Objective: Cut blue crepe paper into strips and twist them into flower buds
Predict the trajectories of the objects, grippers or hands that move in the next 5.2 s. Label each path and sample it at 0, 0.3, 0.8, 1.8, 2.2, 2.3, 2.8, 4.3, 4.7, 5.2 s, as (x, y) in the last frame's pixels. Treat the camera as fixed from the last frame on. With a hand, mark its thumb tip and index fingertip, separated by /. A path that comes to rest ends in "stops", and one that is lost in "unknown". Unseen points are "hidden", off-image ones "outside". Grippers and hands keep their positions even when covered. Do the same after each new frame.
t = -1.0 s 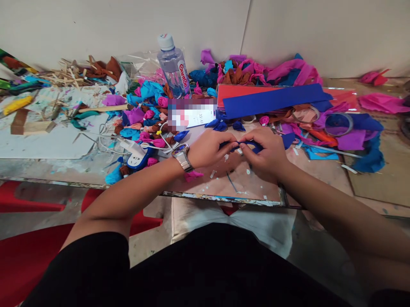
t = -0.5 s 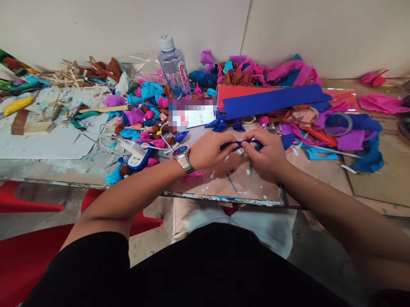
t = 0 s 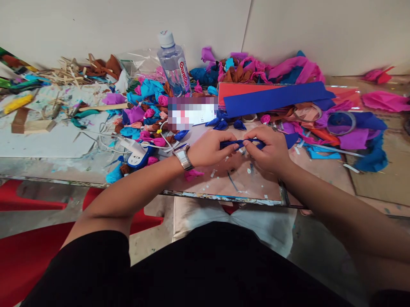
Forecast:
left hand: (239, 146)/(237, 152) (241, 148)/(235, 155) (242, 151)/(238, 155) (238, 144)/(235, 149) (237, 142)/(237, 144) (237, 142)/(237, 143) (237, 145)/(239, 145) (244, 145)/(239, 149) (243, 141)/(237, 148) (238, 144)/(236, 143)

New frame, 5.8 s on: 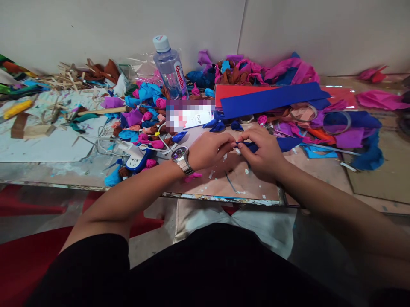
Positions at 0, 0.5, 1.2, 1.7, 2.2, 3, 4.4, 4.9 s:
left hand: (235, 143)/(234, 146) (236, 143)/(234, 147) (238, 143)/(236, 149) (237, 145)/(235, 146) (243, 139)/(235, 154) (242, 142)/(235, 156) (243, 142)/(235, 146) (236, 145)/(238, 143)

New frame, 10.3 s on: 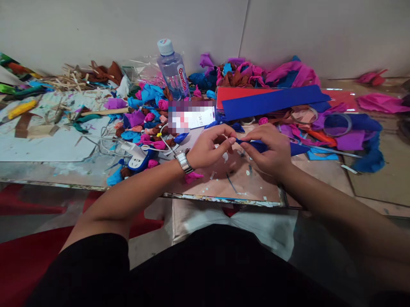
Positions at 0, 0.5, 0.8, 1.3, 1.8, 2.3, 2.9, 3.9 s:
left hand: (241, 141)/(235, 141) (243, 144)/(237, 146) (242, 144)/(237, 146) (241, 144)/(238, 144) (242, 145)/(239, 144) (242, 144)/(240, 143) (242, 145)/(244, 143) (242, 146)/(248, 140)

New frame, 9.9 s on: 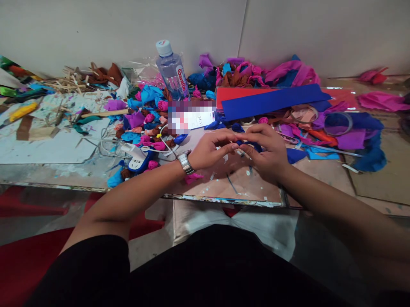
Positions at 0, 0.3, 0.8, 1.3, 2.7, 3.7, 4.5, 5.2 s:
small blue crepe paper strip: (256, 147) (257, 145) (255, 144) (254, 145) (253, 146) (244, 152) (245, 155) (245, 156)
left hand: (241, 148)/(243, 146) (242, 148)/(238, 142) (242, 143)/(235, 146) (245, 146)/(236, 150) (241, 144)/(239, 143) (243, 149)/(237, 146) (242, 143)/(237, 142) (238, 140)/(234, 136)
right hand: (239, 147)/(237, 138) (243, 145)/(241, 139) (240, 147)/(245, 141) (241, 147)/(244, 143) (240, 146)/(240, 138) (242, 144)/(243, 140) (242, 143)/(244, 140) (241, 145)/(242, 144)

